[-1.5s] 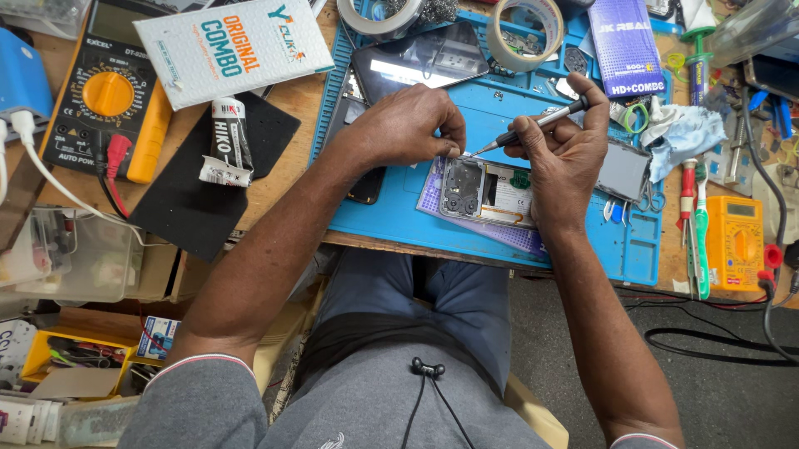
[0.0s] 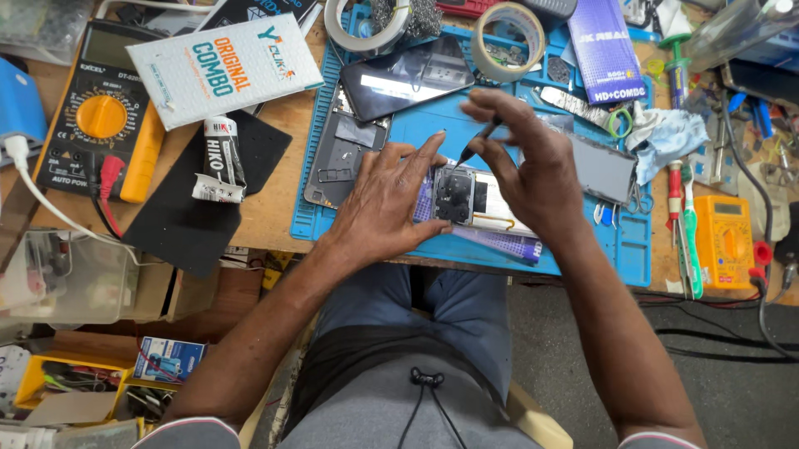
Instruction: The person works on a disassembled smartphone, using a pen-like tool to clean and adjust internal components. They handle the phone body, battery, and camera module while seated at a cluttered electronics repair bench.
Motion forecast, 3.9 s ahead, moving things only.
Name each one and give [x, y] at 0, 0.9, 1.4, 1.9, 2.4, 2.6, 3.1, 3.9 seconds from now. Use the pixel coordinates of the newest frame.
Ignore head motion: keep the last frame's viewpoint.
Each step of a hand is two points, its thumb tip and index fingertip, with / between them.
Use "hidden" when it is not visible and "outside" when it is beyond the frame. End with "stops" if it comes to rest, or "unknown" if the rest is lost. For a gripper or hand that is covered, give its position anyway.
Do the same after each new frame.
black and silver precision screwdriver: [481, 135] [483, 117] [479, 117] [530, 92] [514, 84] [540, 116] [537, 140] [509, 137]
left hand: [446, 229]/[439, 124] [445, 226]/[446, 179] [445, 225]/[447, 177] [446, 227]/[450, 179] [446, 227]/[450, 173] stops
right hand: [467, 133]/[485, 84] [460, 134]/[482, 74] [453, 133]/[467, 73] [511, 91]/[561, 36] [497, 85]/[546, 34] [528, 110]/[582, 67] [524, 138]/[578, 101] [493, 148]/[518, 100]

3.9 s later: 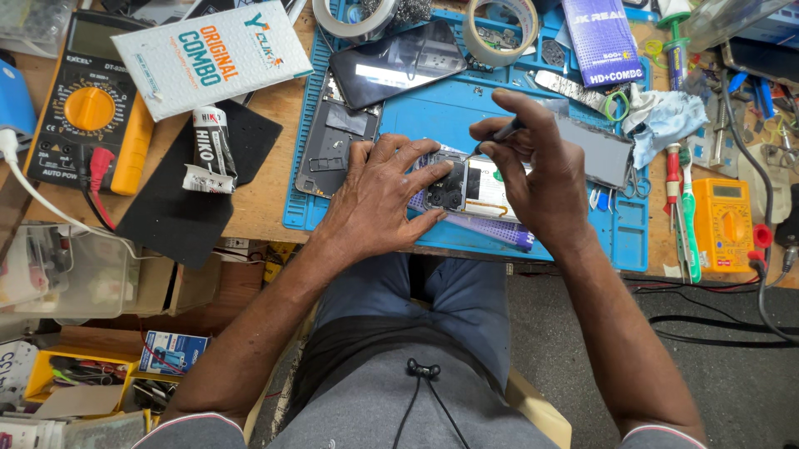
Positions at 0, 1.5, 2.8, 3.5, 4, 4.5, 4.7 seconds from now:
black and silver precision screwdriver: [503, 132] [502, 128] [501, 119] [493, 122] [553, 68] [543, 75] [533, 94]
left hand: [442, 219]/[445, 166] [445, 219]/[453, 157] [444, 225]/[436, 144] [436, 223]/[435, 159] [438, 226]/[441, 170] [440, 221]/[440, 153] [419, 194]/[429, 145]
right hand: [488, 143]/[511, 94] [472, 139]/[506, 90] [470, 136]/[497, 78] [472, 137]/[491, 84] [535, 69]/[586, 20] [533, 72]/[582, 24] [525, 95]/[581, 50]

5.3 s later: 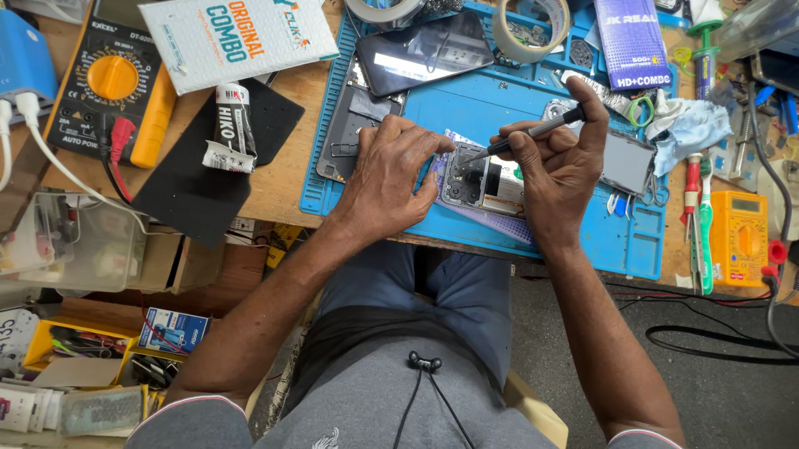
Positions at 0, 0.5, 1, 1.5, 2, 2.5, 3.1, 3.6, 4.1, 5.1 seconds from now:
black and silver precision screwdriver: [527, 135] [524, 138] [522, 143] [484, 142] [485, 141] [483, 141] [482, 126] [498, 121] [477, 132] [584, 50]
left hand: [431, 180]/[448, 147] [435, 194]/[452, 149] [451, 205]/[453, 143] [459, 211]/[452, 128] [457, 210]/[449, 128] [457, 209]/[450, 127] [453, 210]/[451, 122] [455, 209]/[453, 125] [453, 206]/[453, 123] [452, 207]/[457, 129]
right hand: [516, 135]/[571, 90] [508, 138]/[563, 97] [499, 147]/[554, 107] [462, 159]/[481, 104] [462, 158]/[479, 103] [457, 157]/[478, 102] [466, 138]/[484, 82] [468, 146]/[489, 85] [458, 139]/[476, 79] [566, 55]/[624, 0]

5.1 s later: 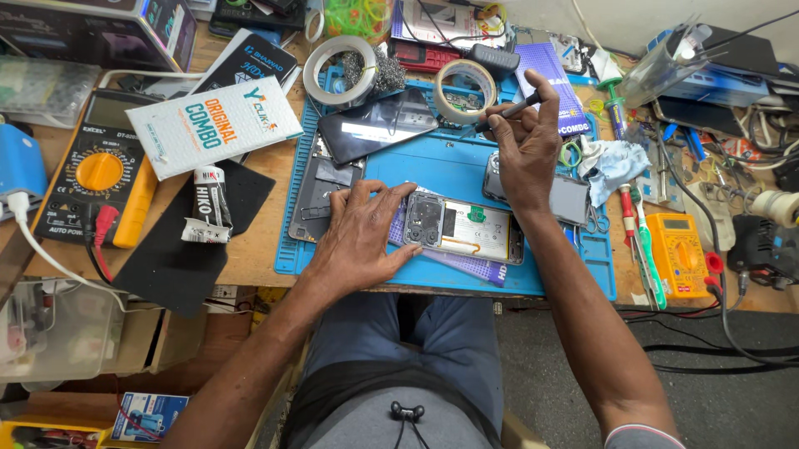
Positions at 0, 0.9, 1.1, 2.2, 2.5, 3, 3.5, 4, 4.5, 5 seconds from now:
black and silver precision screwdriver: [507, 114] [516, 141] [489, 166] [475, 194] [470, 197] [429, 203] [430, 200] [442, 191] [426, 204] [430, 197]
opened smartphone body with exposed battery: [462, 227] [458, 228] [453, 223] [447, 224] [447, 222] [441, 224] stops
left hand: [417, 253]/[411, 186] [417, 252]/[411, 184] [416, 251]/[409, 183] [415, 250]/[414, 197] [410, 239]/[411, 221] [412, 248]/[407, 186] stops
right hand: [494, 118]/[528, 76] [506, 140]/[552, 103] [485, 168]/[525, 127] [465, 199]/[500, 160] [464, 200]/[497, 161] [417, 213]/[422, 168] [416, 212]/[421, 171] [423, 210]/[431, 163] [414, 214]/[425, 167] [410, 212]/[422, 167]

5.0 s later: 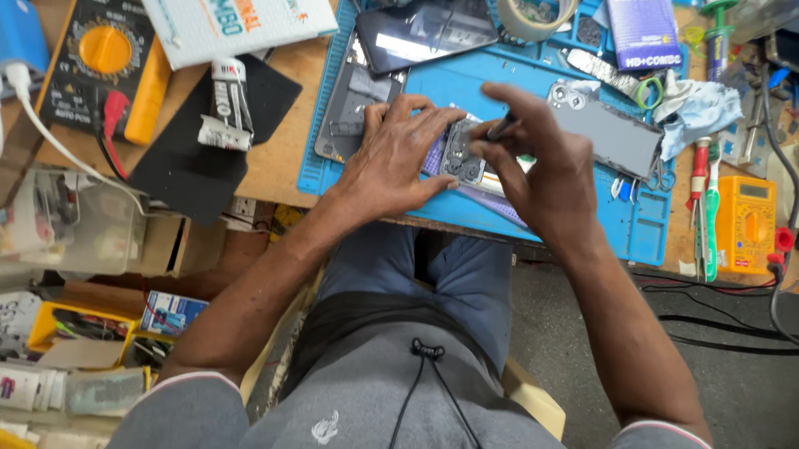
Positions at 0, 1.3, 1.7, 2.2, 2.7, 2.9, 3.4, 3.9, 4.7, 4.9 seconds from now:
black and silver precision screwdriver: [496, 130] [530, 140] [529, 141] [517, 141] [495, 127] [487, 130] [487, 120] [504, 125] [488, 131] [514, 135]
opened smartphone body with exposed battery: [493, 163] [496, 163] [496, 161] [495, 161] [495, 160] [496, 161] [498, 161] [502, 160] [501, 164] [510, 169]
left hand: [455, 190]/[459, 110] [456, 189]/[462, 131] [455, 189]/[462, 130] [457, 190]/[463, 113] [457, 188]/[462, 110] [456, 188]/[463, 112] [456, 189]/[471, 128] [459, 191]/[463, 82] [458, 187]/[462, 72] [460, 193]/[470, 82]
right hand: [467, 145]/[495, 89] [509, 142]/[576, 102] [507, 143]/[573, 105] [492, 144]/[545, 104] [463, 141]/[497, 80] [462, 144]/[482, 89] [461, 144]/[477, 86] [466, 149]/[484, 92] [469, 148]/[488, 94] [514, 122]/[556, 63]

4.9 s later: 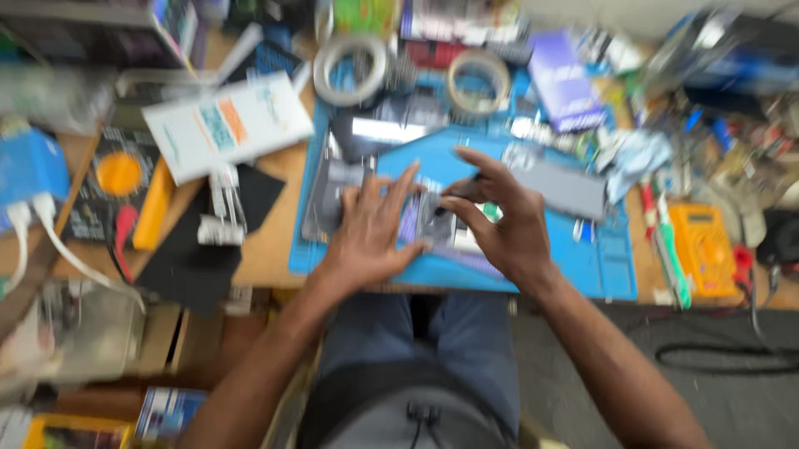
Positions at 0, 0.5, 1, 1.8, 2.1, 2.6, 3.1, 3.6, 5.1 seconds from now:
black and silver precision screwdriver: [459, 196] [529, 123] [528, 136] [578, 209] [568, 203] [564, 203] [548, 200] [520, 194] [555, 143]
opened smartphone body with exposed battery: [467, 223] [478, 225] [472, 222] [441, 212] [437, 209] [435, 208] [434, 208] [433, 214] [438, 220]
left hand: [429, 249]/[418, 158] [425, 253]/[418, 166] [419, 248]/[415, 166] [459, 244]/[483, 202] [454, 240]/[488, 211] [450, 239]/[486, 211] [449, 236]/[487, 211] [453, 243]/[488, 213] [445, 251]/[493, 221]
right hand: [458, 185]/[479, 138] [521, 122]/[558, 80] [524, 130]/[562, 90] [579, 204]/[630, 182] [563, 200]/[613, 175] [559, 199]/[606, 174] [530, 198]/[569, 168] [506, 196]/[528, 152] [537, 146]/[580, 108]

